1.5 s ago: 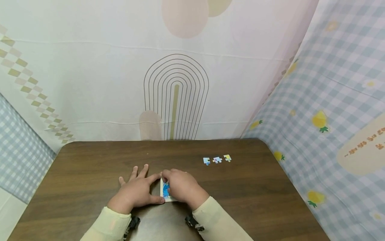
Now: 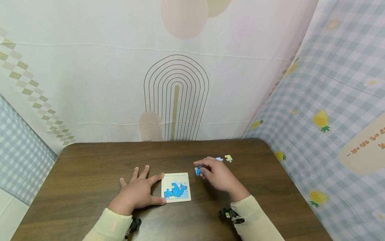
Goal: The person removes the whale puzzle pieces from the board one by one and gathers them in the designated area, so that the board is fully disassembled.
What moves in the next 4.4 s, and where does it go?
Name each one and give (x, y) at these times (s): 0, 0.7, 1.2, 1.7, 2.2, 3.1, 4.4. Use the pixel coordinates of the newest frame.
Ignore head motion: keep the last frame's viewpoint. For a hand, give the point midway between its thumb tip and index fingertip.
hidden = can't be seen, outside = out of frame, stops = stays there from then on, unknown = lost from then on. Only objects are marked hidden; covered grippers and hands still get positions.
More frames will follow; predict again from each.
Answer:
blue whale-tail edge puzzle piece: (199, 171) (212, 173) stops
right hand: (199, 166) (214, 170) (213, 171) (213, 169) (195, 173) (177, 184) (178, 186)

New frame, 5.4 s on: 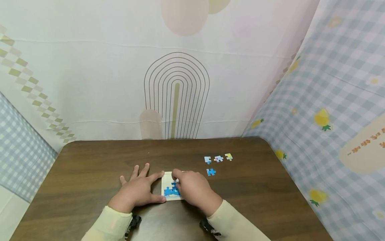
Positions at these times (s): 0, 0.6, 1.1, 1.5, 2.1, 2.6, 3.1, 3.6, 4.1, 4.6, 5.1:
blue four-tab puzzle piece: (176, 183) (186, 179) (217, 166) (222, 168) stops
right hand: (176, 182) (188, 173) (218, 161) (224, 164) (225, 166) (224, 165) (194, 178) (182, 186) (183, 186) (182, 186) (185, 189)

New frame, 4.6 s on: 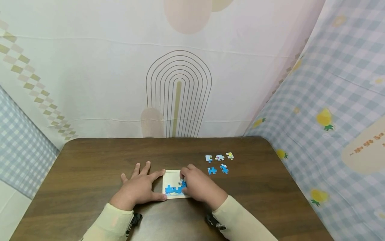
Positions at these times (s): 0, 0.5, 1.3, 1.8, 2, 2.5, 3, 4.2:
pale blue patterned edge puzzle piece: (183, 183) (184, 187) (205, 167) (227, 165) (231, 165) (233, 166) stops
right hand: (183, 185) (186, 187) (205, 167) (227, 164) (232, 164) (236, 163) (237, 164) (234, 159)

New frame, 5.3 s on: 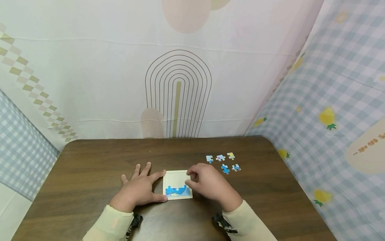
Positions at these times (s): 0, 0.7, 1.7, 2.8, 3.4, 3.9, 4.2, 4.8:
blue and white corner puzzle piece: (170, 192) (170, 192) (170, 192) (170, 192) (170, 192) (171, 191) (174, 189) (200, 181)
right hand: (189, 179) (172, 187) (170, 190) (170, 191) (171, 189) (175, 188) (177, 185) (200, 177)

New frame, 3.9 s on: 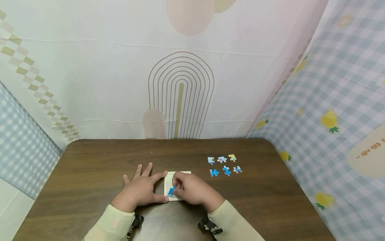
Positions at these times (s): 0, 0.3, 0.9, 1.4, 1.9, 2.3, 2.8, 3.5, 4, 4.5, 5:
blue and white corner puzzle piece: (172, 192) (175, 190) (202, 183) (219, 182) (217, 186) stops
right hand: (177, 189) (179, 186) (201, 178) (218, 176) (218, 181) (218, 182) (217, 182) (217, 181) (195, 182) (175, 188) (176, 191)

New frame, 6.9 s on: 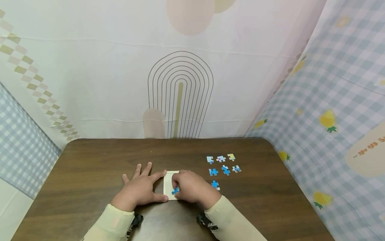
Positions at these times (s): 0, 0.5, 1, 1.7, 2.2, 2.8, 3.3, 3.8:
blue whale-belly edge puzzle piece: (176, 191) (175, 194) (182, 193) (212, 177) (226, 172) (229, 179) (229, 182) (229, 183)
right hand: (178, 192) (178, 193) (183, 193) (211, 176) (226, 171) (231, 175) (232, 179) (233, 180)

